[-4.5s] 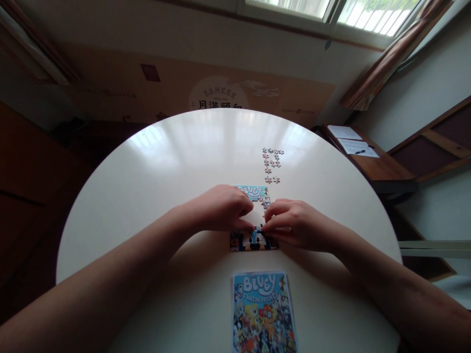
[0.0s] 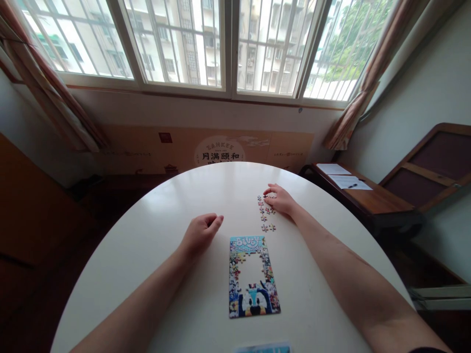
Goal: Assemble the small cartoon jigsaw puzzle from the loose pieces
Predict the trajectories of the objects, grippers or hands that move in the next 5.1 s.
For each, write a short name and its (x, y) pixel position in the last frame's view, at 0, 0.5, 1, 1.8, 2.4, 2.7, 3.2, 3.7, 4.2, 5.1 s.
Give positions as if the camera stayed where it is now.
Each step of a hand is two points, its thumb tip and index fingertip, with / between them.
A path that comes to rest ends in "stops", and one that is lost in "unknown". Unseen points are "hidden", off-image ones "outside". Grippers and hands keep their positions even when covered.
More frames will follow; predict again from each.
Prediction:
small jigsaw piece: (265, 196) (275, 186) (285, 190) (242, 283) (239, 291) (240, 290) (239, 289) (240, 289) hidden hidden
left hand: (223, 217)/(210, 231) (222, 219)/(211, 232) (223, 220)/(210, 232) (237, 274)/(216, 267) (236, 285)/(219, 276) (236, 286)/(220, 277) (236, 284)/(221, 278) (237, 284)/(221, 277) (245, 284)/(223, 278) (245, 289)/(228, 281)
right hand: (266, 201)/(264, 196) (275, 186)/(276, 186) (289, 183)/(287, 184) (251, 283)/(243, 283) (251, 288)/(241, 293) (252, 285)/(242, 291) (250, 287)/(242, 295) (251, 284)/(243, 292) (279, 248)/(294, 257) (263, 287)/(282, 286)

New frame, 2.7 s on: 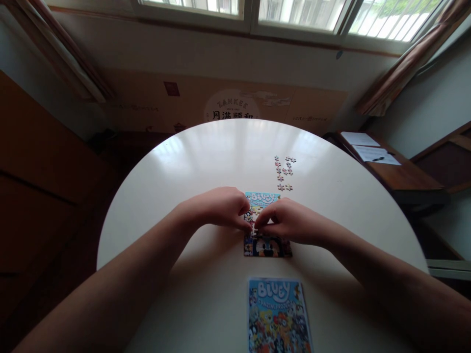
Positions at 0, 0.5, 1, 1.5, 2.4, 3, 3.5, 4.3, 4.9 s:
left hand: (247, 231)/(233, 222) (247, 230)/(233, 223) (248, 229)/(233, 222) (256, 230)/(235, 223) (256, 234)/(239, 226) (253, 232)/(238, 225) (254, 202)/(234, 205) (233, 169)/(231, 180) (225, 177)/(227, 182)
right hand: (263, 231)/(253, 235) (261, 232)/(253, 238) (263, 230)/(254, 236) (293, 203)/(307, 213) (273, 234)/(292, 236) (270, 235)/(291, 236) (299, 176)/(302, 182) (314, 166)/(308, 152) (310, 168)/(302, 156)

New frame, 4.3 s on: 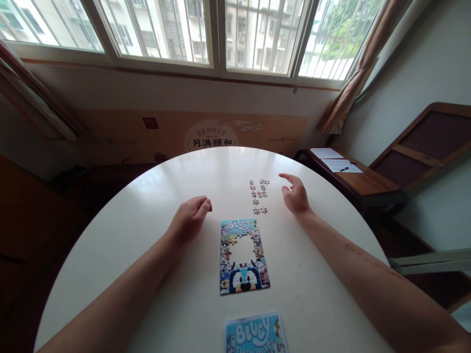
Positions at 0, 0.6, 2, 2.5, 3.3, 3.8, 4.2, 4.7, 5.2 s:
left hand: (209, 202)/(208, 213) (201, 211)/(204, 216) (198, 206)/(205, 201) (197, 205)/(203, 202) (198, 208)/(204, 206) stops
right hand: (286, 188)/(279, 176) (283, 190)/(275, 179) (283, 186)/(283, 200) (285, 186)/(284, 197) (288, 193)/(285, 187) (284, 193)/(282, 191) (276, 188)/(268, 184) (274, 184)/(268, 177) (279, 181)/(271, 175)

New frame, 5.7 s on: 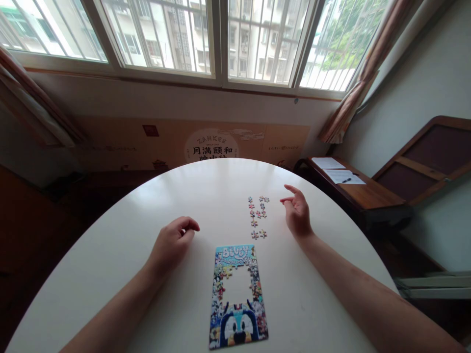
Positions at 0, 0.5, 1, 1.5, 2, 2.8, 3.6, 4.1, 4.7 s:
small jigsaw piece: (266, 199) (268, 199) (278, 209) (286, 219) (294, 221) (258, 275) (243, 300) (241, 304) (240, 306)
left hand: (191, 231)/(197, 233) (190, 232)/(197, 233) (190, 233)/(198, 233) (193, 233)/(201, 232) (192, 233)/(201, 229) (204, 246)/(212, 251) (207, 268)/(212, 276) (208, 265)/(214, 271) (207, 265)/(214, 271)
right hand: (287, 202)/(285, 187) (273, 208)/(268, 198) (278, 209)/(281, 209) (287, 219)/(287, 220) (297, 226)/(297, 223) (263, 278)/(260, 276) (247, 303)/(237, 288) (247, 300)/(245, 295) (256, 298)/(245, 310)

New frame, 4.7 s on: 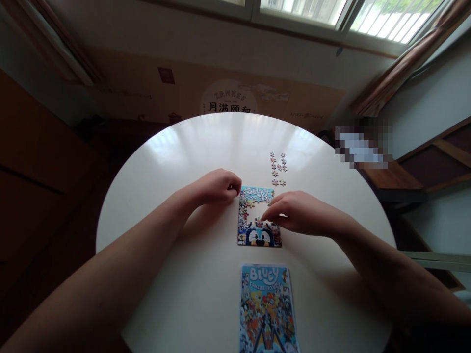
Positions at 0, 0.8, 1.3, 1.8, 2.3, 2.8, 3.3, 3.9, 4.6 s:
small jigsaw piece: (283, 162) (283, 162) (283, 162) (283, 162) (283, 162) (283, 160) (298, 166) (305, 184) (265, 213)
left hand: (231, 194)/(236, 199) (235, 189)/(240, 192) (232, 184)/(238, 188) (231, 183)/(236, 187) (231, 182)/(234, 187) (230, 183)/(236, 186) (234, 184)/(241, 185) (234, 183)/(240, 185) (259, 206)/(257, 208)
right hand: (272, 218)/(262, 226) (280, 235)/(278, 242) (270, 237)/(267, 239) (268, 230)/(265, 232) (297, 168)/(289, 161) (286, 161)/(281, 157) (306, 161)/(296, 167) (310, 190)/(308, 189) (270, 218)/(269, 215)

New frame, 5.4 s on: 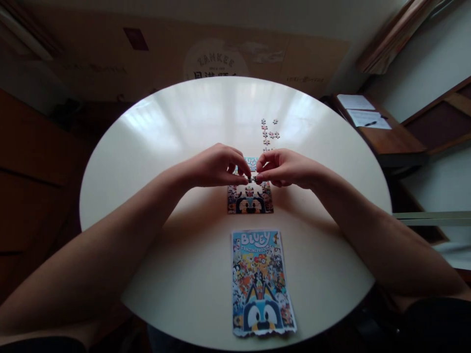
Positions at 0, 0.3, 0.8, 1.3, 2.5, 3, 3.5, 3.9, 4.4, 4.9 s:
small jigsaw piece: (254, 178) (251, 180) (247, 181) (247, 183) (245, 184) (245, 184) (246, 182) (244, 185) stops
left hand: (248, 184)/(250, 181) (247, 186)/(251, 182) (244, 185)/(248, 185) (241, 185)/(248, 186) (240, 182)/(244, 185) (239, 183)/(243, 185) (241, 179)/(244, 183) (236, 186)/(230, 185) (241, 184)/(231, 185) (241, 185)/(230, 184)
right hand: (254, 181)/(259, 175) (254, 181)/(258, 175) (256, 182)/(250, 183) (255, 183)/(249, 187) (252, 187)/(246, 190) (254, 188)/(247, 191) (253, 185)/(245, 185) (253, 187)/(248, 188) (253, 187)/(247, 188) (252, 188)/(251, 192)

